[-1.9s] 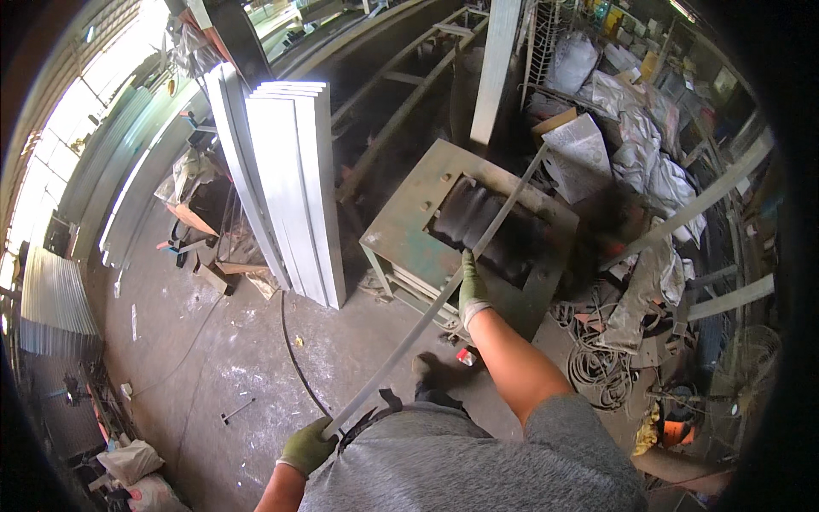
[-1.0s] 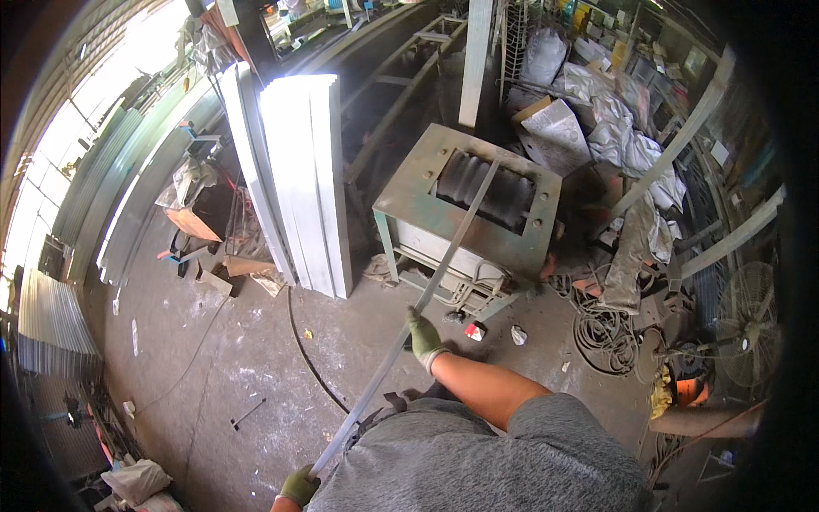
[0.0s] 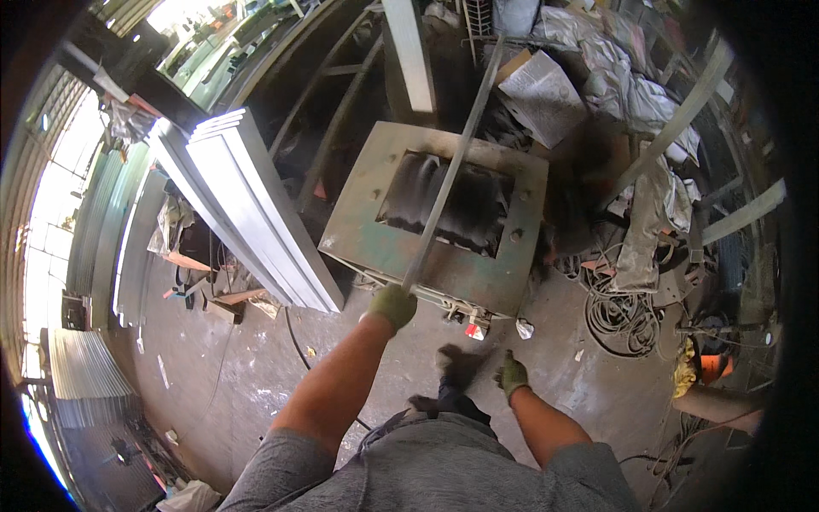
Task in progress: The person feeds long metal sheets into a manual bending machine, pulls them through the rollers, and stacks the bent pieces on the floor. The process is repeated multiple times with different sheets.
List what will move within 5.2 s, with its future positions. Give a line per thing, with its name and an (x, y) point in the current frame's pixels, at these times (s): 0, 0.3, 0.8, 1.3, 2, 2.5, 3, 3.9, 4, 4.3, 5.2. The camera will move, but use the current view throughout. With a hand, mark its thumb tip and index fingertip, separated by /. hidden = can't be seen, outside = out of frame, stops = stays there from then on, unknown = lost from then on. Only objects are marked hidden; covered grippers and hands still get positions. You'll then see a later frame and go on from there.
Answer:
long flat silver metal bar: (456, 164) (464, 127) (453, 173) (415, 304) (414, 348) (421, 279) (431, 271) (405, 372) (406, 372) (402, 383) (447, 202)
left hand: (412, 296)/(401, 302) (423, 245)/(418, 247) (408, 292)/(400, 293) (363, 439)/(359, 437) (360, 485)/(357, 476) (372, 415)/(371, 409) (381, 381)/(378, 394) (347, 473)/(354, 478) (347, 476)/(353, 481) (337, 494)/(344, 496) (407, 328)/(395, 332)
right hand: (508, 348)/(497, 361) (530, 375)/(535, 377) (497, 356)/(496, 363) (418, 319)/(419, 320) (396, 349)/(410, 340) (423, 221)/(432, 202) (433, 200)/(436, 187) (387, 358)/(385, 336) (384, 365)/(385, 344) (362, 409)/(366, 388) (417, 276)/(424, 251)

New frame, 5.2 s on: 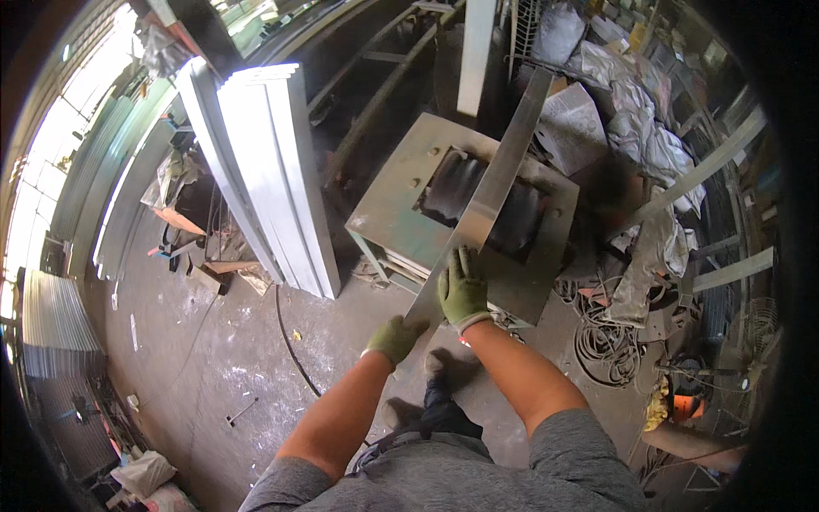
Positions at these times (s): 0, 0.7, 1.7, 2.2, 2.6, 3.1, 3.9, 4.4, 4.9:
long flat silver metal bar: (486, 205) (503, 163) (484, 221) (492, 194) (504, 167) (483, 205) (451, 288) (405, 363) (430, 308)
left hand: (425, 323)/(407, 326) (451, 285)/(432, 290) (445, 333)/(436, 326) (448, 314)/(432, 311) (463, 259)/(453, 254) (437, 328)/(411, 338) (381, 402)/(374, 408) (326, 472)/(325, 475) (349, 429)/(355, 439)
right hand: (445, 272)/(456, 248) (463, 227)/(471, 216) (454, 267)/(462, 248) (455, 252)/(465, 233) (476, 203)/(482, 191) (463, 210)/(469, 200) (426, 301)/(433, 280) (364, 426)/(363, 403) (397, 339)/(407, 333)

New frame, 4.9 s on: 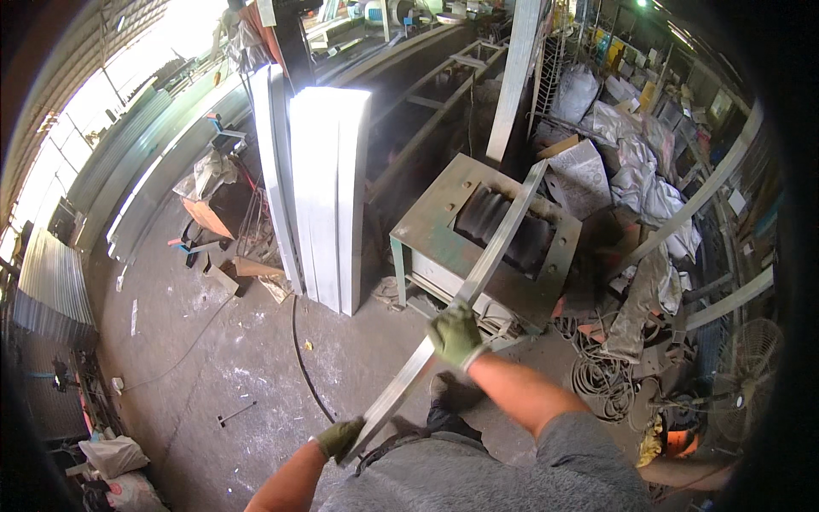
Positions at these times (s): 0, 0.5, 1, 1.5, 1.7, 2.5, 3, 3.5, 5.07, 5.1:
long flat silver metal bar: (456, 310) (467, 283) (432, 347) (437, 327) (475, 272) (531, 182) (495, 240) (440, 333) (463, 314) (460, 317)
left hand: (363, 423)/(365, 437) (374, 427)/(376, 409) (332, 483)/(336, 469) (333, 465)/(329, 454) (378, 411)/(372, 404) (479, 259)/(473, 256) (418, 361)/(410, 361) (335, 478)/(333, 471) (381, 409)/(375, 421) (377, 414)/(372, 425)
right hand: (428, 329)/(435, 328) (425, 303)/(436, 312) (368, 404)/(380, 406) (376, 380)/(379, 370) (431, 320)/(436, 301) (533, 412)/(533, 415) (522, 338)/(527, 329) (415, 361)/(419, 350) (459, 279)/(463, 277) (455, 286)/(459, 284)

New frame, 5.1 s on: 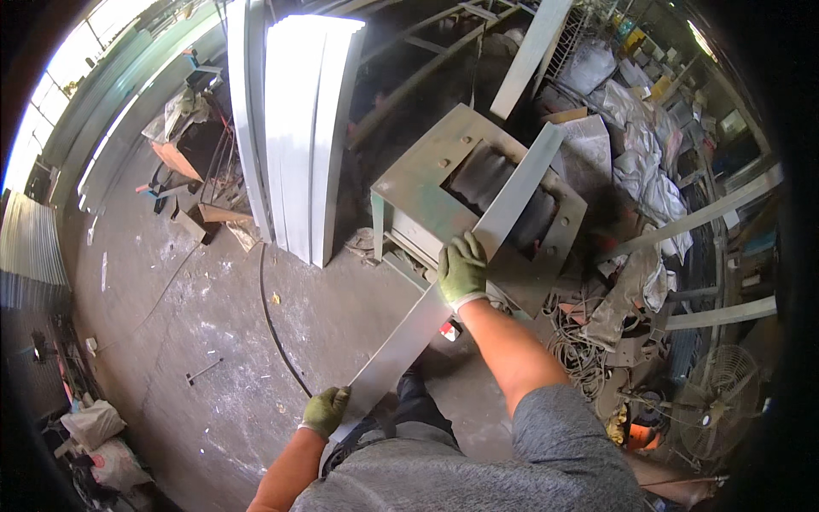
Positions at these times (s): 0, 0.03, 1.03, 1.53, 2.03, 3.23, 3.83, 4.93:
long flat silver metal bar: (448, 289) (444, 293) (396, 350) (444, 275) (528, 172) (538, 162) (508, 211) (375, 358)
left hand: (350, 388)/(343, 398) (346, 393)/(340, 402) (266, 464)/(271, 466) (355, 383)/(339, 382) (473, 251)/(450, 253) (499, 226)/(469, 234) (466, 303)/(443, 300) (260, 468)/(250, 465)
right hand: (447, 249)/(451, 246) (441, 257)/(446, 253) (336, 388)/(341, 371) (432, 266)/(445, 243) (475, 257)/(486, 238) (506, 192)/(513, 182) (479, 242)/(487, 228) (412, 334)/(409, 331)

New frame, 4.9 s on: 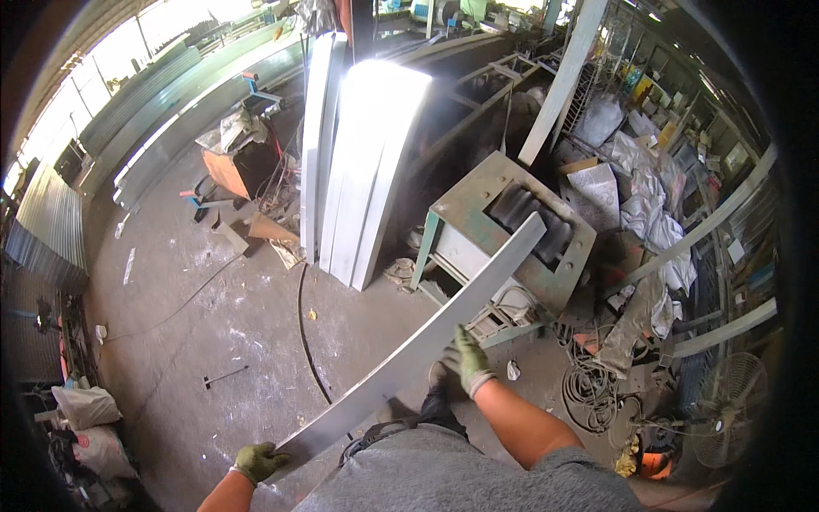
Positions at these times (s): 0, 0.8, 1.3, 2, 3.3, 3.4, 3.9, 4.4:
long flat silver metal bar: (425, 348) (557, 193) (446, 331) (492, 285) (447, 347) (456, 331) (497, 280) (504, 280)
left hand: (290, 458)/(277, 456) (329, 350)/(323, 321) (309, 384)/(292, 333) (399, 393)/(391, 388) (334, 460)/(329, 446) (349, 439)/(343, 426) (434, 362)/(416, 363) (453, 341)/(436, 357)
right hand: (459, 326)/(453, 330) (511, 249)/(503, 247) (441, 337)/(433, 328) (486, 301)/(480, 291) (418, 376)/(413, 371) (440, 352)/(433, 346) (486, 258)/(486, 257) (496, 247)/(503, 254)

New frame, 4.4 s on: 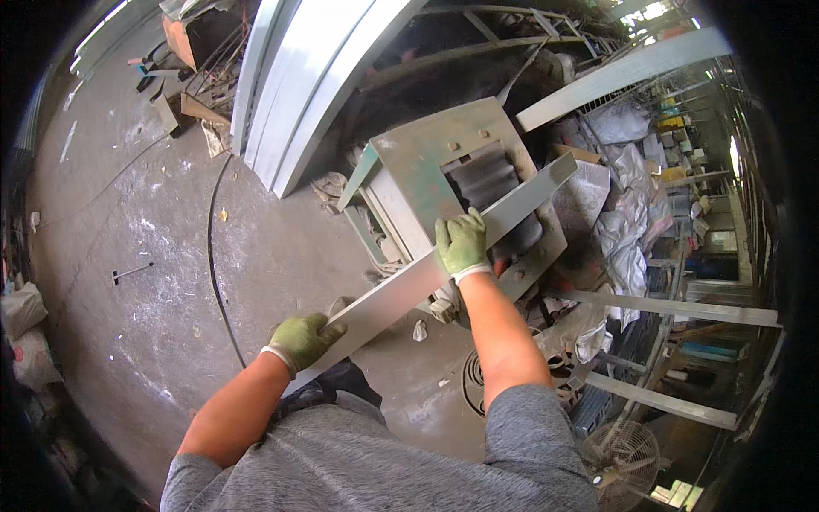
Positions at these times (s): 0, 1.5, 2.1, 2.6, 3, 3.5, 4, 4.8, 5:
long flat silver metal bar: (433, 269) (422, 274) (364, 307) (443, 251) (383, 283) (352, 309) (418, 265) (429, 263) (415, 270)
left hand: (341, 327)/(321, 332) (325, 324)/(309, 327) (219, 384)/(220, 384) (313, 354)/(311, 317) (249, 387)/(255, 363) (210, 410)/(218, 393) (264, 364)/(270, 343) (332, 326)/(310, 325) (305, 342)/(287, 341)
right hand: (439, 221)/(446, 231) (430, 224)/(438, 234) (290, 339)/(295, 329) (404, 228)/(416, 244) (309, 288)/(327, 299) (251, 345)/(269, 350) (346, 277)/(362, 287) (418, 213)/(425, 232) (385, 236)/(395, 252)

